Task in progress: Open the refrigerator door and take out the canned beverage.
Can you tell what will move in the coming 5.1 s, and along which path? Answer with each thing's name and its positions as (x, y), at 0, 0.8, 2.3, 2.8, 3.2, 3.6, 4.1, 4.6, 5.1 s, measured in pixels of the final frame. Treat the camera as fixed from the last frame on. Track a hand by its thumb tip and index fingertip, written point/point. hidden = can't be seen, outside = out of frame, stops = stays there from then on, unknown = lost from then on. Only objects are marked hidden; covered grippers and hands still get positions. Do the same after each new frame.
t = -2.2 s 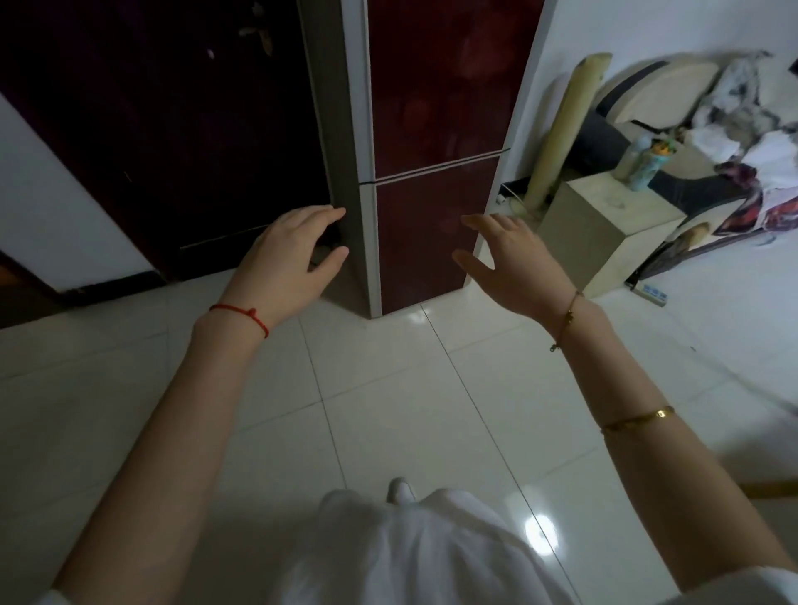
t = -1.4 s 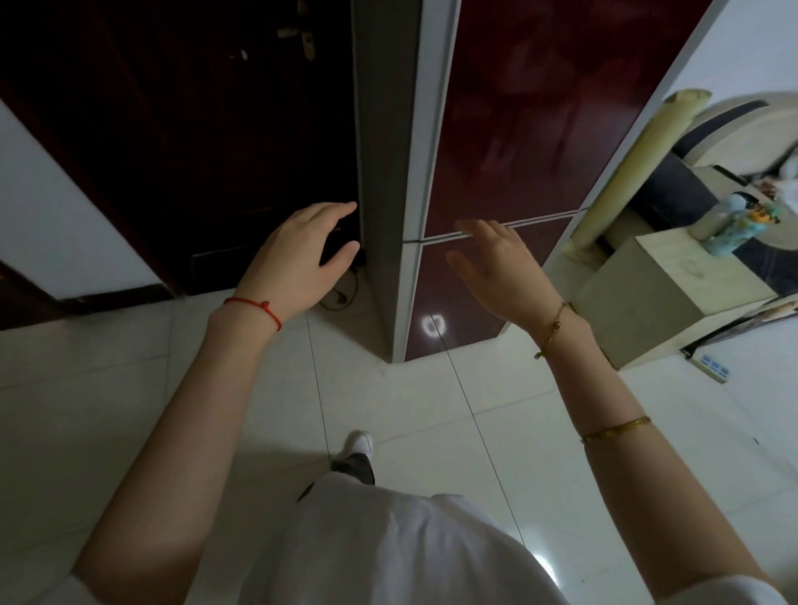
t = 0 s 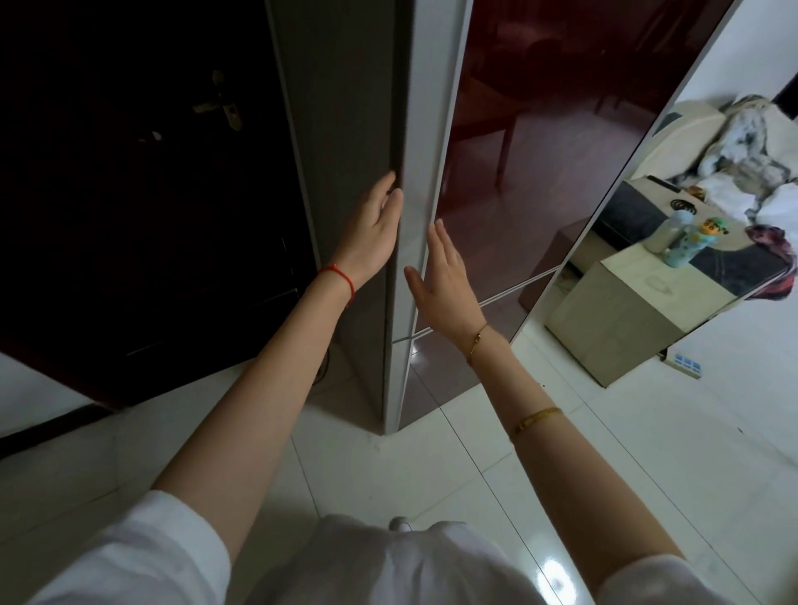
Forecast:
dark red upper refrigerator door: (549, 143) (593, 180) (756, 212) (778, 202) (764, 193) (762, 164) (745, 137) (751, 129) (759, 126)
blue Pepsi can: hidden hidden (688, 159) (688, 159) (688, 159) (688, 159) (688, 159) (688, 159) (662, 150)
left hand: (399, 190)/(393, 171) (485, 265)/(500, 249) (760, 329)/outside outside outside outside outside outside outside
right hand: (407, 266)/(434, 222) (486, 311)/(542, 282) outside outside outside outside outside outside outside

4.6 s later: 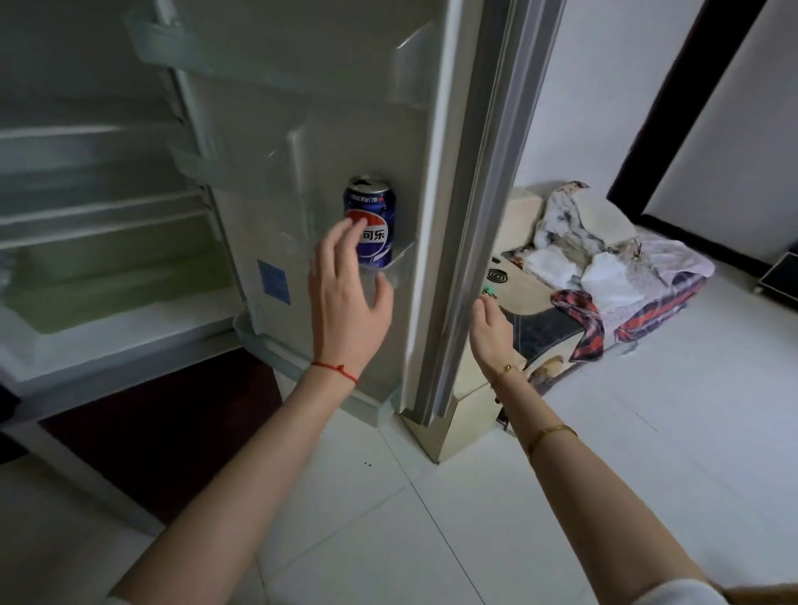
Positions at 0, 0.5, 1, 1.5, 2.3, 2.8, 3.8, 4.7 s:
dark red upper refrigerator door: (349, 206) (357, 202) (357, 197) (365, 206) (347, 245) (262, 286) (5, 270) outside
blue Pepsi can: (370, 222) (354, 226) (344, 212) (304, 218) (250, 321) (149, 375) outside outside
left hand: (380, 271)/(359, 221) (387, 231)/(346, 201) (379, 213)/(338, 186) (349, 229)/(306, 189) (272, 373)/(220, 323) (42, 481)/outside outside outside
right hand: (478, 301)/(467, 312) (477, 300)/(465, 312) (478, 301)/(469, 314) (475, 306)/(462, 319) (419, 365)/(409, 368) (277, 431)/(292, 369) outside outside

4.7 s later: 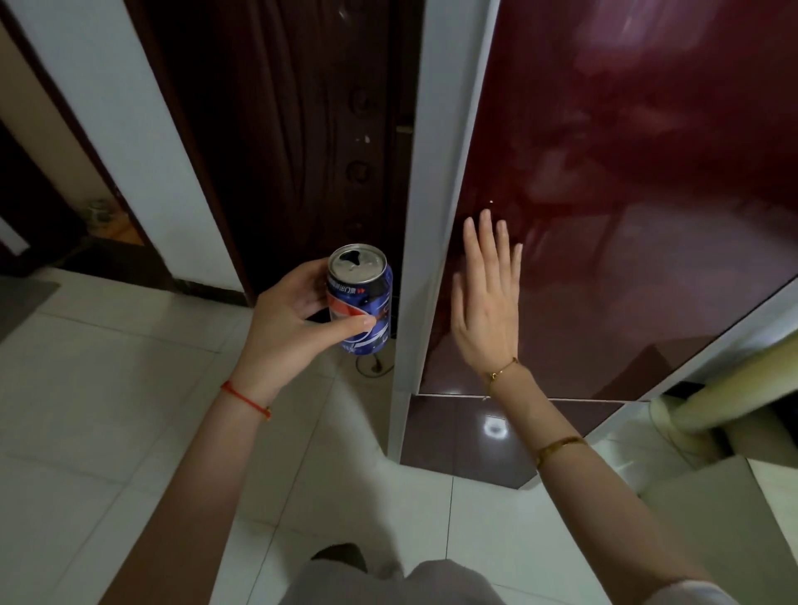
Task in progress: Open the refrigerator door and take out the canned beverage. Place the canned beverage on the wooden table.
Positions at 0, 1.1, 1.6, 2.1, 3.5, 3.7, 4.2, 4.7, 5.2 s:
dark red upper refrigerator door: (611, 200) (572, 242) (572, 242) (572, 242) hidden hidden hidden hidden hidden
blue Pepsi can: (360, 299) (422, 268) (494, 350) (633, 574) hidden hidden hidden hidden hidden
left hand: (366, 328)/(349, 270) (424, 293)/(424, 240) (481, 372)/(498, 321) (597, 592)/(659, 540) unknown
right hand: (468, 274)/(479, 221) (476, 316)/(472, 305) (498, 395)/(479, 389) outside/(584, 580) unknown

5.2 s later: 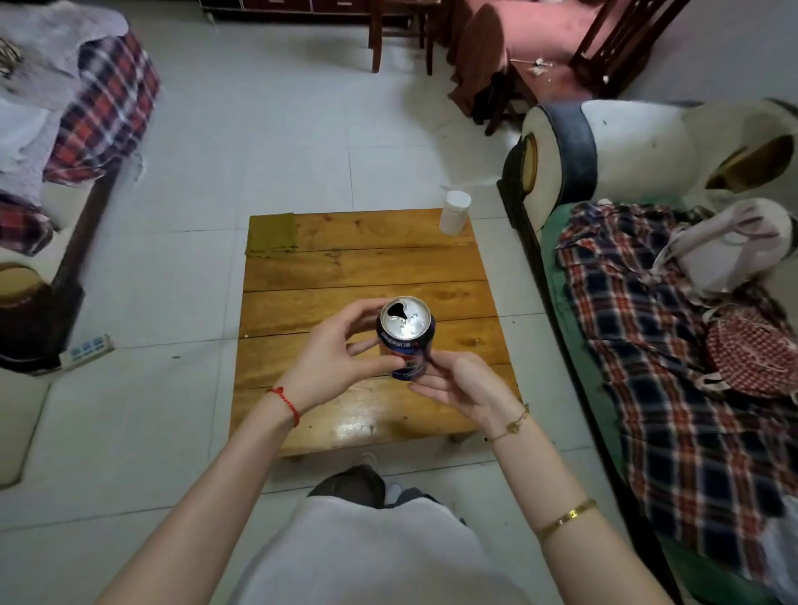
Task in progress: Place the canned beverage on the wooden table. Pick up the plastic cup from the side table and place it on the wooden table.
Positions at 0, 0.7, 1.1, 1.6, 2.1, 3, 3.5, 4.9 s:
blue Pepsi can: (405, 336) (408, 278) (414, 309) (418, 333) (417, 337) (413, 338) (413, 338) hidden
left hand: (403, 364)/(395, 304) (415, 289)/(399, 255) (417, 323)/(402, 295) (424, 346)/(407, 323) (421, 347)/(407, 325) (373, 353)/(367, 327) (325, 370)/(312, 333) outside
right hand: (429, 356)/(409, 360) (428, 304)/(418, 300) (431, 328)/(420, 320) (432, 351)/(424, 340) (427, 355)/(420, 342) (433, 344)/(442, 320) (396, 339)/(399, 308) outside

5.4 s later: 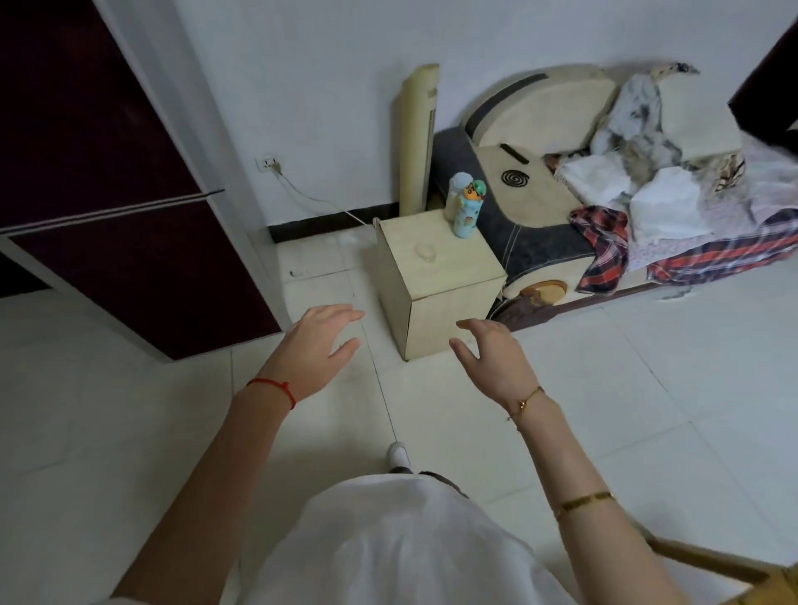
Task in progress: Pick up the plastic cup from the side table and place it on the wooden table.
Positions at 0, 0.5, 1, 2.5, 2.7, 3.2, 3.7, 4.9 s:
clear plastic cup: (425, 252) (425, 252) (425, 252) (425, 252) (425, 252) (438, 246) (438, 211) (442, 301)
left hand: (355, 336)/(362, 311) (356, 215)/(360, 203) (372, 149)/(382, 145) (414, 244)/(423, 232) (421, 255)/(431, 239) (435, 243)/(441, 232) (430, 204)/(443, 193) (417, 288)/(461, 286)
right hand: (454, 339)/(460, 324) (448, 223)/(451, 222) (442, 184)/(449, 187) (442, 261)/(437, 263) (441, 268)/(438, 266) (444, 255)/(439, 255) (438, 216)/(434, 220) (421, 317)/(424, 312)

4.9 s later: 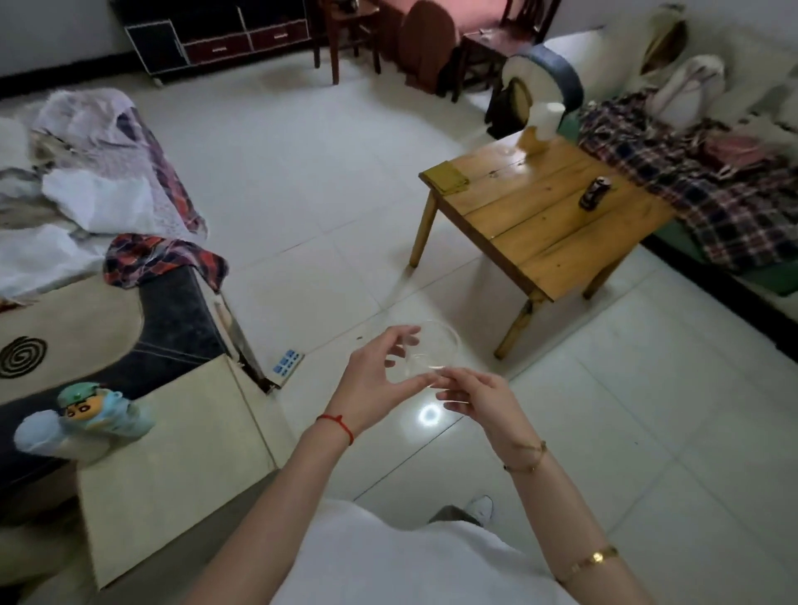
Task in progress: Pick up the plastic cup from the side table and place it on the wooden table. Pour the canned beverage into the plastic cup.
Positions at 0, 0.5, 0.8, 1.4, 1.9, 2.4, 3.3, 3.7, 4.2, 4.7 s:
blue Pepsi can: (595, 193) (595, 193) (595, 193) (595, 193) (595, 193) (595, 193) (594, 191) (597, 185) (649, 87) (689, 43)
clear plastic cup: (430, 352) (691, 330) (744, 314) (792, 194) (728, 155) (701, 126) (626, 177) (616, 175) (642, 108) (674, 70)
left hand: (435, 376)/(419, 329) (702, 360)/(683, 313) (752, 339)/(742, 297) outside/(787, 186) (751, 160)/(723, 145) (712, 135)/(684, 122) (639, 180)/(616, 174) (629, 179)/(607, 173) (654, 114)/(627, 104) (685, 80)/(658, 67)
right hand: (451, 373)/(435, 376) (694, 361)/(675, 359) (748, 347)/(722, 344) (786, 228)/(774, 225) (723, 176)/(710, 184) (695, 147)/(683, 154) (605, 195)/(601, 185) (601, 187)/(598, 179) (660, 92)/(649, 74) (707, 49)/(689, 23)

